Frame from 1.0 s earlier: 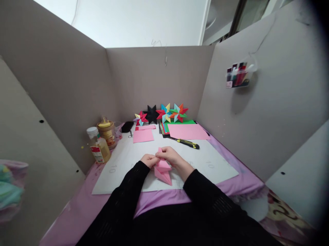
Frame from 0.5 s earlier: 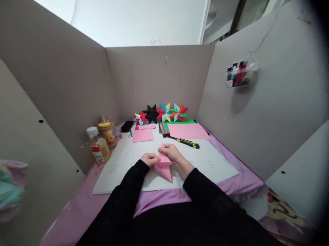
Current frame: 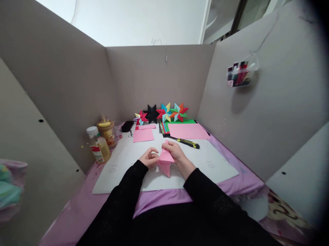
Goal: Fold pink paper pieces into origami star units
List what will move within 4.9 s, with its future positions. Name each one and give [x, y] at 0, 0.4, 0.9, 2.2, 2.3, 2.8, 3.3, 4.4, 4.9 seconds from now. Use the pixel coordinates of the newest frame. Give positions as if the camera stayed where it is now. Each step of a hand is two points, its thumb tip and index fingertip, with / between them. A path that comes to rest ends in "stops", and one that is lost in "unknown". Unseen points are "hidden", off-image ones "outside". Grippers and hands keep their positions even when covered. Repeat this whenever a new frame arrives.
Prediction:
folded pink origami unit: [166, 159] [165, 156] [164, 156] [156, 152] [159, 156] [160, 160] [159, 158] [163, 167] [165, 167]
left hand: [159, 158]/[159, 154] [162, 161]/[163, 159] [160, 157]/[159, 153] [153, 150]/[151, 155] [156, 153]/[153, 157] [158, 156]/[155, 160] [155, 151]/[152, 158] [156, 153]/[152, 158] [157, 155]/[156, 159]
right hand: [163, 145]/[165, 148] [164, 144]/[167, 147] [165, 144]/[168, 147] [159, 150]/[159, 147] [157, 152]/[157, 151] [165, 144]/[166, 145] [161, 148]/[163, 152] [158, 155]/[160, 158] [162, 155]/[165, 158]

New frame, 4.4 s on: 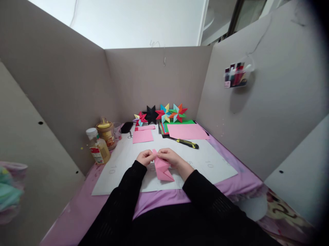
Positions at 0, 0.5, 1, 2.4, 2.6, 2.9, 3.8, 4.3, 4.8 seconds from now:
folded pink origami unit: [163, 168] [165, 167] [166, 169] [164, 166] [165, 164] [166, 162] [167, 156] [165, 155] [159, 151]
left hand: [156, 154]/[151, 159] [157, 155]/[156, 159] [158, 159]/[156, 161] [159, 159]/[157, 163] [160, 161]/[157, 164] [161, 166]/[157, 168] [161, 161]/[162, 161] [161, 158]/[159, 156] [158, 156]/[154, 160]
right hand: [157, 156]/[160, 158] [161, 155]/[164, 159] [161, 158]/[164, 161] [160, 158]/[162, 158] [160, 156]/[163, 157] [161, 155]/[164, 156] [165, 148]/[166, 149] [163, 148]/[164, 151] [157, 156]/[159, 154]

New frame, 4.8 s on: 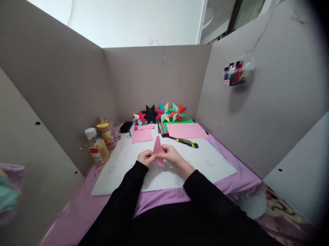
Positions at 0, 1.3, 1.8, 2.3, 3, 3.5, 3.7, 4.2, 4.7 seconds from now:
folded pink origami unit: [158, 151] [150, 144] [150, 143] [140, 145] [130, 147] [130, 141] [130, 142] [126, 139] [126, 140]
stack of pink paper squares: [142, 136] [142, 136] [142, 136] [142, 136] [141, 134] [147, 137] [151, 138] [149, 133] [149, 129]
left hand: [157, 155]/[153, 160] [150, 147]/[147, 150] [126, 146]/[127, 147] unknown
right hand: [157, 155]/[159, 153] [152, 151]/[153, 152] [154, 147]/[155, 148] [145, 142]/[146, 141] [140, 143]/[141, 136] [153, 146]/[148, 143] [156, 149]/[152, 146] [154, 147]/[150, 144] [154, 150]/[148, 143]

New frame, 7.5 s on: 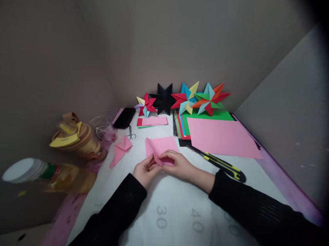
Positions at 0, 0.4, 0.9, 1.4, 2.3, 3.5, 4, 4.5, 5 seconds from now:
single pink paper square: [161, 152] [161, 152] [161, 151] [161, 152] [157, 171] [174, 212] [168, 201] [171, 212] [168, 205]
left hand: [162, 166]/[158, 151] [162, 165]/[158, 152] [161, 165]/[157, 153] [159, 163]/[157, 164] [139, 192]/[139, 184] [160, 216]/[162, 189] [155, 200]/[152, 176] [156, 210]/[154, 199] [154, 203]/[156, 191]
right hand: [162, 168]/[159, 158] [161, 168]/[159, 159] [161, 168]/[159, 159] [165, 162]/[160, 157] [170, 197]/[173, 158] [197, 237]/[190, 224] [191, 223]/[180, 212] [192, 214]/[180, 211] [190, 195]/[189, 165]

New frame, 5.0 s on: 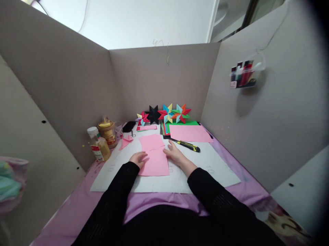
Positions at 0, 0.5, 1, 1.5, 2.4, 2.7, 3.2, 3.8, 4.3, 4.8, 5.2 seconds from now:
left hand: [146, 162]/[147, 155] [144, 155]/[144, 151] [143, 161]/[147, 157] [147, 170]/[149, 157] [147, 167]/[149, 160] [147, 167]/[149, 160] [146, 165]/[147, 159] [138, 161]/[141, 161] [141, 165]/[147, 167] [144, 166]/[147, 168] [151, 166]/[153, 163]
right hand: [164, 150]/[166, 141] [163, 153]/[159, 147] [158, 164]/[152, 160] [159, 169]/[152, 163] [158, 166]/[153, 164] [158, 167]/[153, 165] [157, 167]/[153, 165] [157, 167]/[153, 166] [157, 167]/[153, 166] [158, 172]/[153, 170] [158, 172]/[156, 170]

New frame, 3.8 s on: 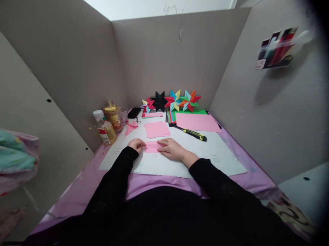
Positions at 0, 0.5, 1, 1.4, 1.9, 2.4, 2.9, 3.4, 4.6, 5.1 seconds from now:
left hand: [143, 146]/[145, 146] [146, 150]/[151, 152] [148, 151]/[152, 153] [156, 151]/[157, 149] [158, 149]/[157, 143] [142, 146]/[145, 142] [151, 150]/[155, 141] [154, 150]/[155, 142] [146, 149]/[147, 143] [145, 147]/[147, 144]
right hand: [162, 153]/[157, 151] [162, 153]/[157, 151] [162, 157]/[157, 155] [163, 157]/[160, 155] [163, 157]/[160, 156] [162, 157]/[160, 156] [161, 156]/[159, 156] [155, 154]/[153, 147] [156, 152]/[151, 148] [152, 153]/[151, 153]

